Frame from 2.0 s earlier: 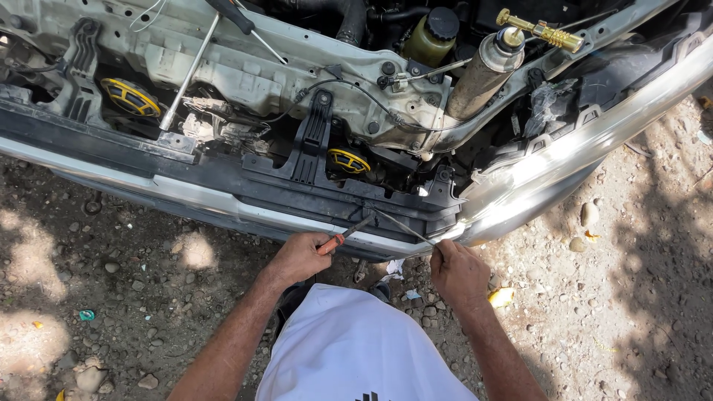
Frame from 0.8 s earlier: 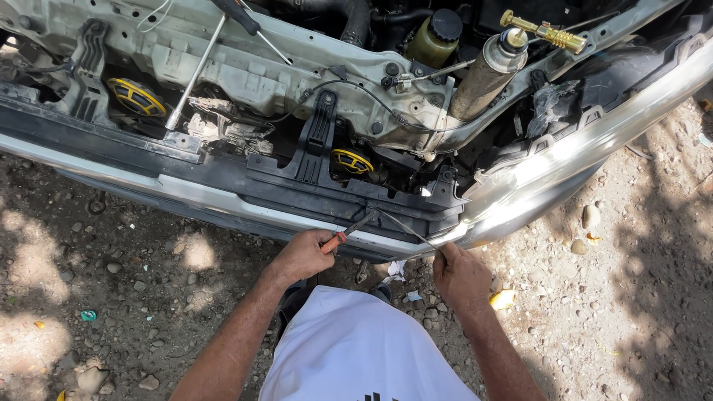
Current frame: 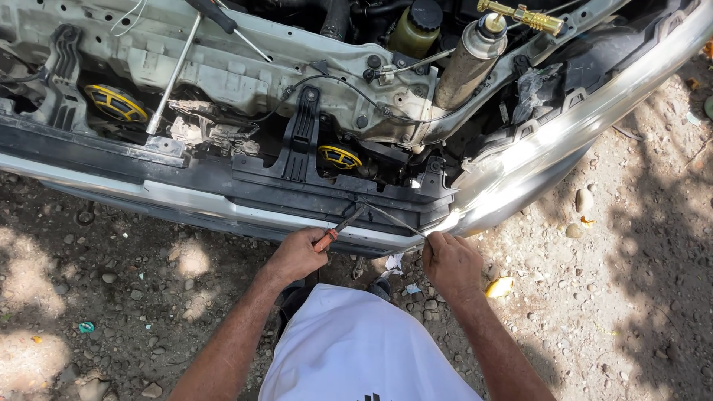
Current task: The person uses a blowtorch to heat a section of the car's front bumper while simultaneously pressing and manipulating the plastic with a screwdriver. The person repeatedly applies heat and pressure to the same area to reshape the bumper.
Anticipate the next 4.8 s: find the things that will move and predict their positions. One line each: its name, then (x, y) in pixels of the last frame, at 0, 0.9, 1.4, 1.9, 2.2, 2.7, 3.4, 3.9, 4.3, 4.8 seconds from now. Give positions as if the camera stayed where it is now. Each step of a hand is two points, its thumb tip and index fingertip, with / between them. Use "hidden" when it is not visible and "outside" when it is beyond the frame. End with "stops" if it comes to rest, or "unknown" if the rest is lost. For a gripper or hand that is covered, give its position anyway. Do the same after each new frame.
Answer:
thin metal rod: (399, 222) (405, 223) (494, 187) (630, 133) (633, 133) (652, 132) (659, 136) (656, 129) stops
right hand: (427, 241)/(433, 249) (437, 247)/(443, 257) (536, 256)/(532, 250) (640, 207)/(637, 194) (641, 197)/(634, 188) (678, 196)/(672, 190) (685, 205)/(685, 197) (684, 210)/(683, 201) (686, 202)/(682, 201) (685, 197)/(684, 192)

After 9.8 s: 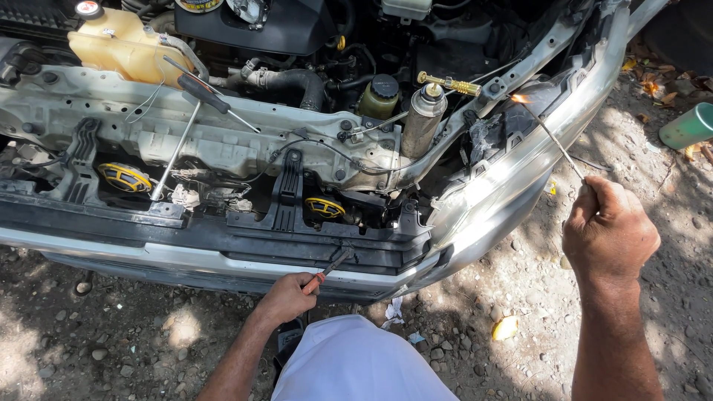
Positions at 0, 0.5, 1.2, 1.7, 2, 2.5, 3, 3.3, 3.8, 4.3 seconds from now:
thin metal rod: (554, 139) (435, 228) (377, 263) (378, 261) stops
right hand: (592, 199)/(589, 191) (475, 255)/(472, 249) (408, 281)/(406, 277) (406, 277)/(405, 273) (409, 278)/(407, 272) (410, 277)/(408, 273) (406, 276)/(406, 271) (406, 276)/(406, 272) (407, 276)/(410, 277) (409, 278)/(412, 280)

